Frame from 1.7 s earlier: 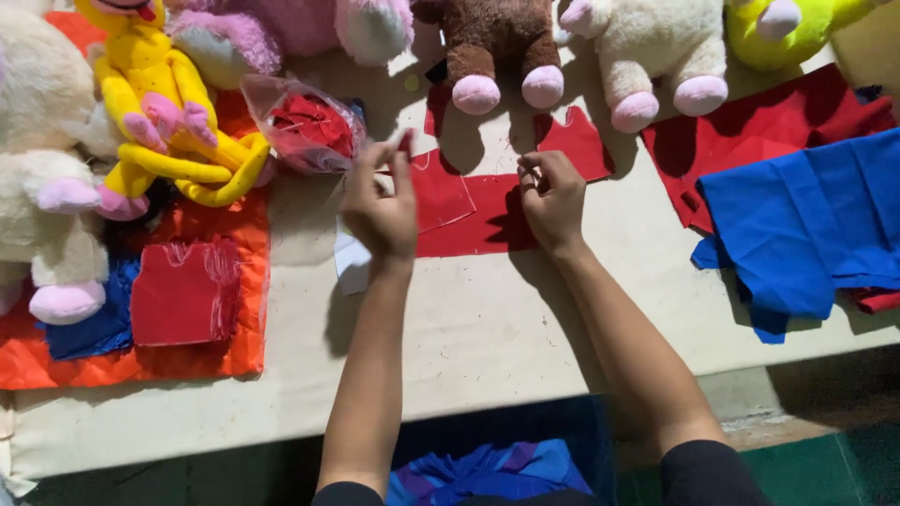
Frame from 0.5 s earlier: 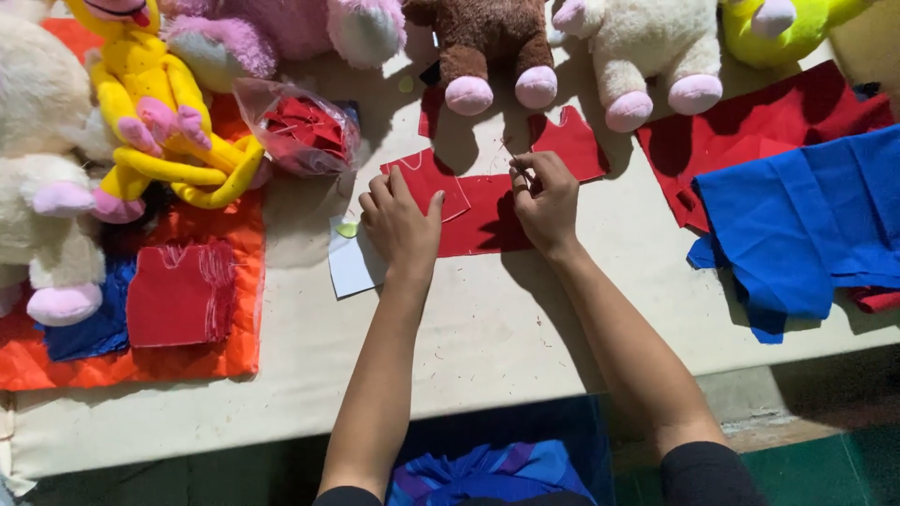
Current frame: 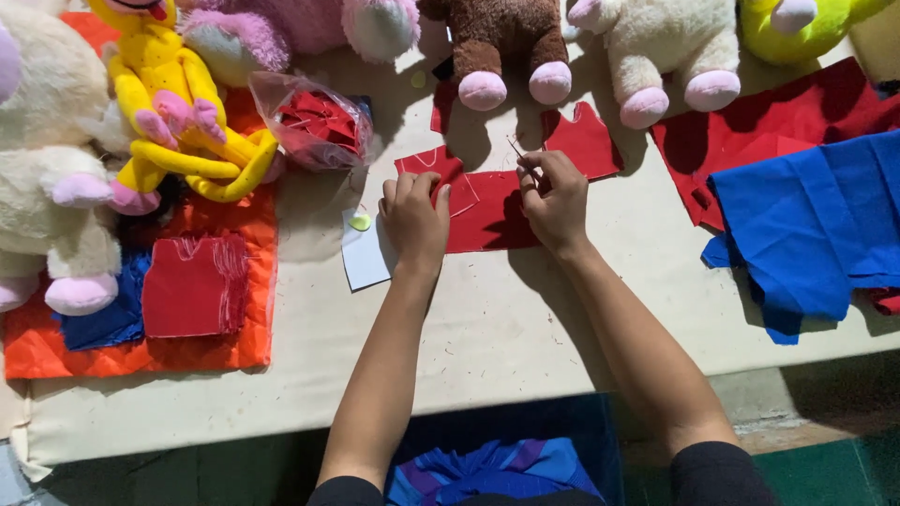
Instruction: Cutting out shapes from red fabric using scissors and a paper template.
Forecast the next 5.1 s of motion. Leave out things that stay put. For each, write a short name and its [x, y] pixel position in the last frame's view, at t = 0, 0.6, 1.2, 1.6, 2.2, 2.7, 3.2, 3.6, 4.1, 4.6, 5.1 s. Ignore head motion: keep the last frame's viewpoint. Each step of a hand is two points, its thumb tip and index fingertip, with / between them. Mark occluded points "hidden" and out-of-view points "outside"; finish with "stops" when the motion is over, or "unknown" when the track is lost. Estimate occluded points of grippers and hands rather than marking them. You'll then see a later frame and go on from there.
small red fabric piece with chalk outline: [440, 180] [477, 190] [479, 203] stops
left hand: [447, 188]/[438, 177] [461, 171]/[458, 175] [489, 197]/[478, 186] [484, 189]/[481, 179] stops
right hand: [522, 168]/[518, 164] [491, 192]/[505, 199] [502, 183]/[502, 186] [514, 176]/[499, 189] [504, 183]/[493, 193] [508, 181]/[495, 190] [505, 186]/[493, 196] [507, 179]/[496, 191] [500, 185]/[490, 193] stops

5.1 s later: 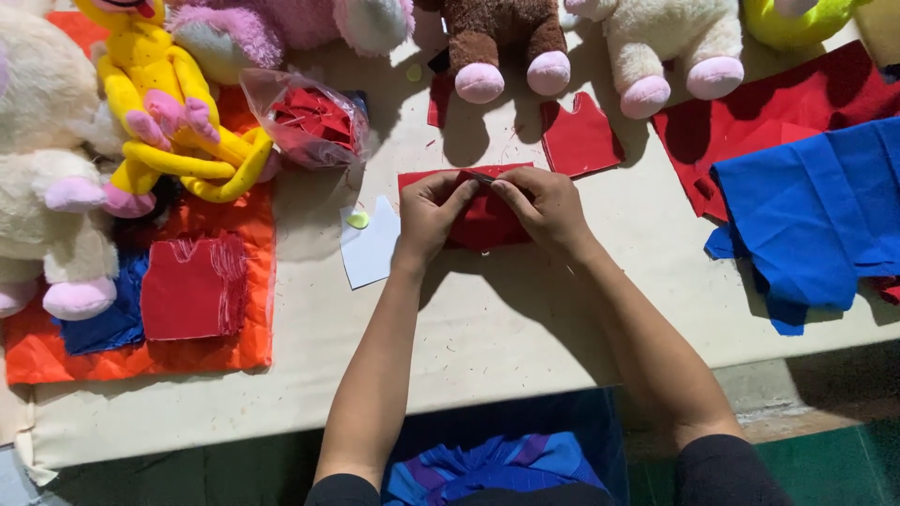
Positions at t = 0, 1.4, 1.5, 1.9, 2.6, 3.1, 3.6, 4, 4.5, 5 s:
small red fabric piece with chalk outline: [482, 202] [454, 167] [448, 159] [466, 150] [427, 162] [426, 166] [441, 164] [441, 163] [438, 162] [425, 160]
black thread snips: hidden [507, 133] [496, 147] [524, 139] [479, 171] [472, 171] [476, 182] stops
left hand: [478, 180]/[480, 176] [433, 173]/[443, 186] [420, 171]/[434, 178] [444, 160]/[410, 121] [432, 168]/[409, 137] [442, 168]/[409, 139] [461, 173]/[414, 136] [462, 174]/[415, 139] [461, 173]/[412, 136] [447, 166]/[397, 135]
right hand: [499, 182]/[493, 184] [497, 136]/[502, 161] [481, 162]/[493, 172] [503, 155]/[512, 164] [489, 163]/[480, 196] [480, 171]/[467, 191] [478, 180]/[471, 192] [479, 176]/[468, 188] [481, 177]/[471, 189] [475, 179]/[466, 194]

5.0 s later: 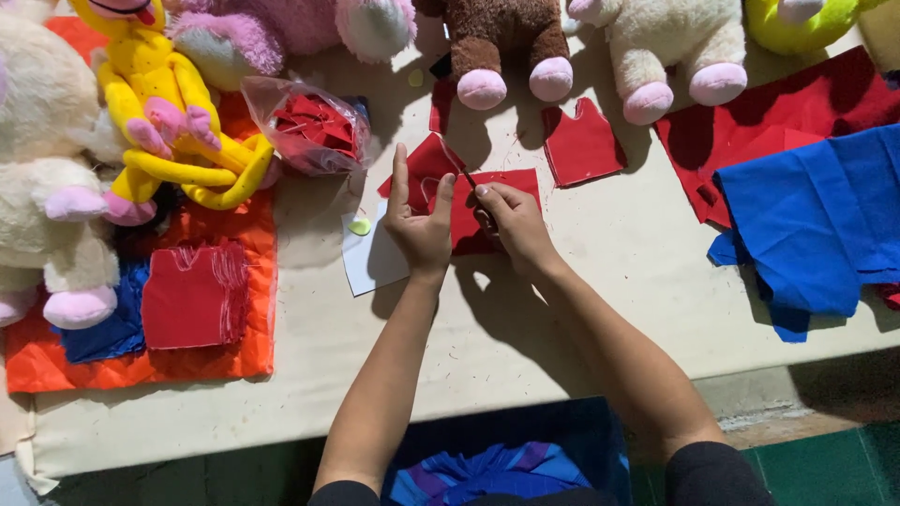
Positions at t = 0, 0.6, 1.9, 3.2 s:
small red fabric piece with chalk outline: [427, 169] [428, 168] [441, 162] [443, 152]
left hand: [449, 174]/[399, 144] [447, 174]/[393, 143] [464, 183]/[410, 137] [473, 186]/[421, 141]
right hand: [478, 186]/[468, 202] [472, 189]/[470, 208] [482, 184]/[472, 200] [488, 179]/[486, 209]

